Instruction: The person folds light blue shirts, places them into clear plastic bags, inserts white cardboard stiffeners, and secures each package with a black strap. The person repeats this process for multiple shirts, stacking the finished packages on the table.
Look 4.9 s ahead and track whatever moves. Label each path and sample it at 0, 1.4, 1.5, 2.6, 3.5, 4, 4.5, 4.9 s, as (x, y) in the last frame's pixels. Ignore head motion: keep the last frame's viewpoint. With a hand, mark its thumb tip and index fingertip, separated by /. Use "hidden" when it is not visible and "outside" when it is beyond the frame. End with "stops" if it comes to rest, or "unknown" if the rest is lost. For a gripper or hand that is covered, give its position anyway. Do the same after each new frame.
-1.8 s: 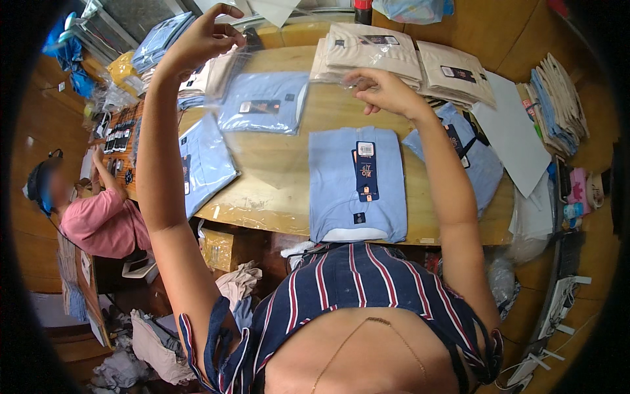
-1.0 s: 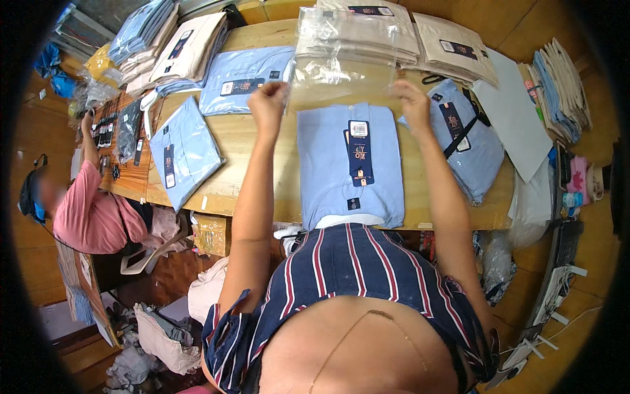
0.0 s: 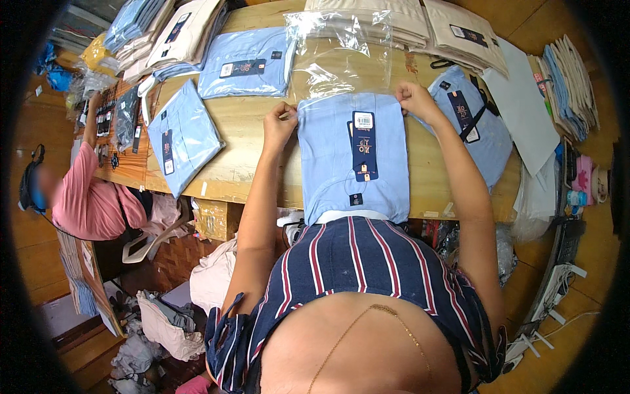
folded light blue shirt: (353, 158) (329, 134) (330, 133) (354, 63) (347, 117) stops
clear plastic bag: (341, 61) (352, 143) (353, 142) (357, 62) (347, 125) stops
left hand: (295, 115)/(294, 116) (384, 135)/(389, 125) (384, 126)/(386, 111) (294, 43)/(282, 34) (299, 134)/(299, 145) (306, 142)/(304, 127) (339, 150)/(331, 124) (314, 140)/(291, 122)
right hand: (399, 104)/(398, 100) (446, 200)/(448, 188) (435, 210)/(434, 198) (435, 58)/(431, 45) (403, 128)/(403, 137) (401, 135)/(400, 121) (354, 149)/(358, 124) (399, 134)/(412, 124)

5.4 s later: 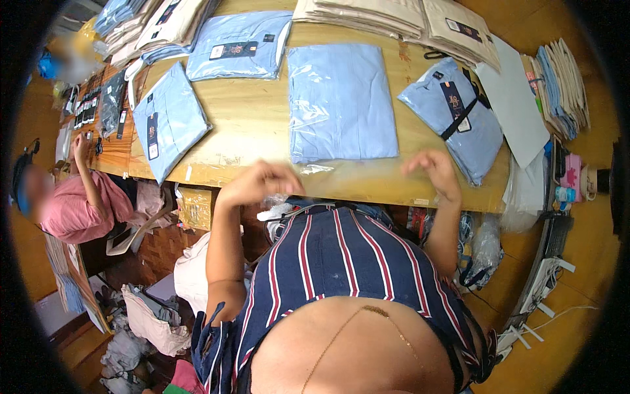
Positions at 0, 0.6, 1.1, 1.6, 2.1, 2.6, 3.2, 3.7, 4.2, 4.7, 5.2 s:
folded light blue shirt: (342, 102) (355, 116) (287, 150) (295, 147) (319, 121) stops
clear plastic bag: (342, 113) (349, 123) (287, 153) (286, 149) (258, 235) (316, 300) (368, 280) (411, 258) (469, 259) (461, 244) (472, 237)
strapped bundle of bagged blue shirts: hidden outside outside outside outside outside (171, 322) (231, 307) (275, 321) (326, 348) (325, 352)
left hand: (290, 187)/(296, 180) (338, 69)/(322, 60) (236, 172)/(230, 181) (252, 188)/(244, 192) (250, 276)/(242, 285) (315, 310)/(317, 317) (349, 279)/(343, 283) (404, 253)/(394, 253) (460, 245)/(466, 252) (467, 236)/(473, 238) (470, 232)/(476, 232)
right hand: (411, 155)/(406, 156) (397, 179)/(395, 163) (346, 104)/(342, 100) (330, 83)/(326, 75) (374, 57)/(388, 44) (258, 343)/(222, 363) (179, 311)/(165, 292) (204, 281)/(204, 282) (245, 305)/(243, 301) (291, 320)/(290, 318) (291, 329)/(291, 326)

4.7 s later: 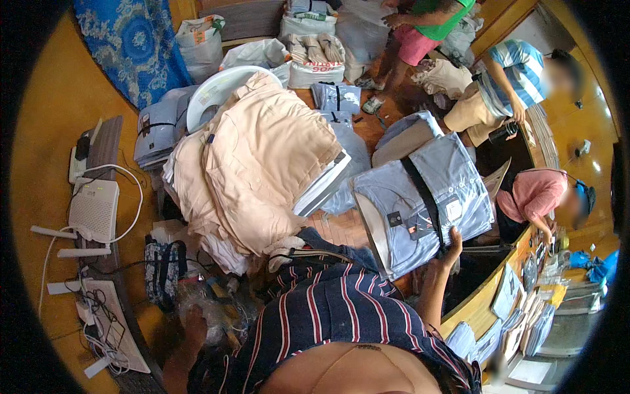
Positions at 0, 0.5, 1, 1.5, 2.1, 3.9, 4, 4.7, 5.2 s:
clear plastic bag: (205, 305) (198, 319) hidden hidden hidden hidden hidden hidden hidden
strapped bundle of bagged blue shirts: (423, 205) (422, 197) (430, 199) (461, 227) (509, 271) (361, 287) (366, 286) (377, 296) hidden
left hand: (199, 314)/(185, 311) (199, 319)/(187, 319) (192, 290)/(180, 286) (214, 240)/(204, 228) (558, 292)/(544, 319) (576, 218)/(575, 223) (575, 218)/(574, 224) (580, 219)/(583, 235) (579, 222)/(582, 234)
right hand: (455, 228)/(449, 223) (458, 222)/(453, 219) (460, 227)/(454, 223) (471, 260)/(463, 248) (498, 314)/(497, 304) (364, 293)/(356, 305) (373, 293)/(366, 305) (349, 264)/(354, 274) (339, 237)/(337, 245)

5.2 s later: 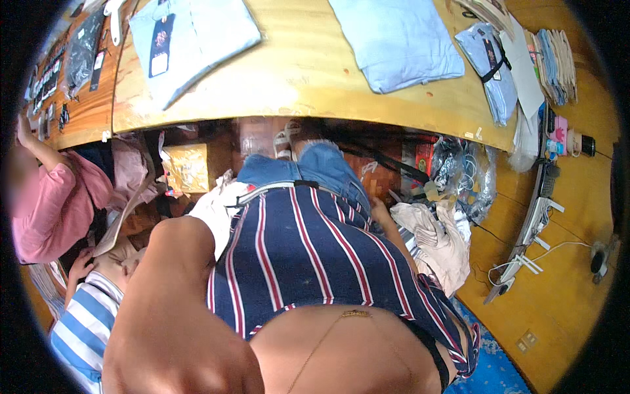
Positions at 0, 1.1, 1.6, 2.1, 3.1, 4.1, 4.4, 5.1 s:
folded light blue shirt: (399, 39) (390, 42) (396, 41) (423, 21) (357, 42) (397, 33) stops
clear plastic bag: hidden hidden hidden hidden hidden (518, 134) (524, 131) (487, 77)
white cardboard sheet: hidden hidden hidden hidden hidden (517, 116) (522, 120) (471, 53)
stack of white cardboard sheets: hidden (527, 72) (527, 72) (527, 72) (514, 49) (527, 66) stops
right hand: (366, 208)/(364, 197) (439, 58)/(446, 63) (449, 58)/(446, 54) (466, 81)/(469, 71) (520, 75)/(519, 75) (516, 139)/(517, 140) (543, 137)/(543, 139) (496, 103)/(494, 94)

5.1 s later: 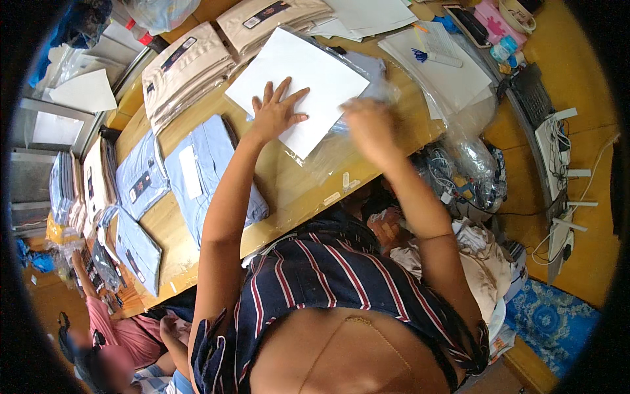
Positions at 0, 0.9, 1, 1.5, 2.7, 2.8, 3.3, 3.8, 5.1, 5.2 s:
clear plastic bag: (320, 103) (314, 111) (316, 111) (316, 109) (303, 121) (302, 122) (315, 127) (350, 166) (202, 186) (199, 192)
white cardboard sheet: (297, 91) (289, 90) (292, 88) (293, 86) (282, 97) (281, 99) (289, 101) (323, 146) hidden hidden
left hand: (305, 119)/(304, 94) (360, 111)/(367, 93) stops
right hand: (348, 120)/(343, 109) (378, 110)/(379, 105) (382, 117)/(385, 112) (381, 148)/(380, 129) (362, 164)/(358, 159) (366, 167)/(362, 165) (386, 177)/(379, 171) (384, 193)/(395, 184) (279, 157)/(287, 126) (261, 161)/(263, 126)

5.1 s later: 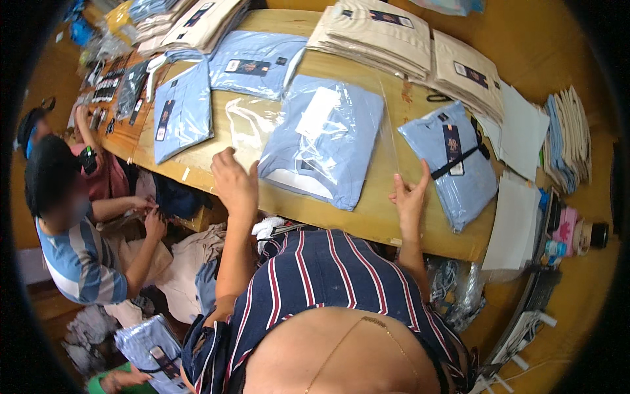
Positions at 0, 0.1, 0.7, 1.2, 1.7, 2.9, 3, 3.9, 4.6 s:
strapped bundle of bagged blue shirts: (155, 353) (155, 353) (155, 353) (156, 371) (174, 382) (166, 370) (169, 368) (165, 331) (172, 329)
clear plastic bag: (310, 128) (308, 133) (295, 136) (307, 115) (305, 110) (305, 108) (304, 109) (308, 114) (303, 115)
left hand: (260, 160)/(246, 150) (292, 163)/(282, 141) (309, 178)/(296, 161) (185, 378)/(176, 362) (208, 372)/(206, 380) (190, 340)/(182, 335) (191, 337)/(184, 333) (193, 328)/(170, 331) (196, 326)/(174, 331)
right hand: (394, 177)/(417, 163) (383, 167)/(411, 149) (366, 131)/(371, 121) (372, 109)/(376, 107) (374, 104)/(378, 102) stops

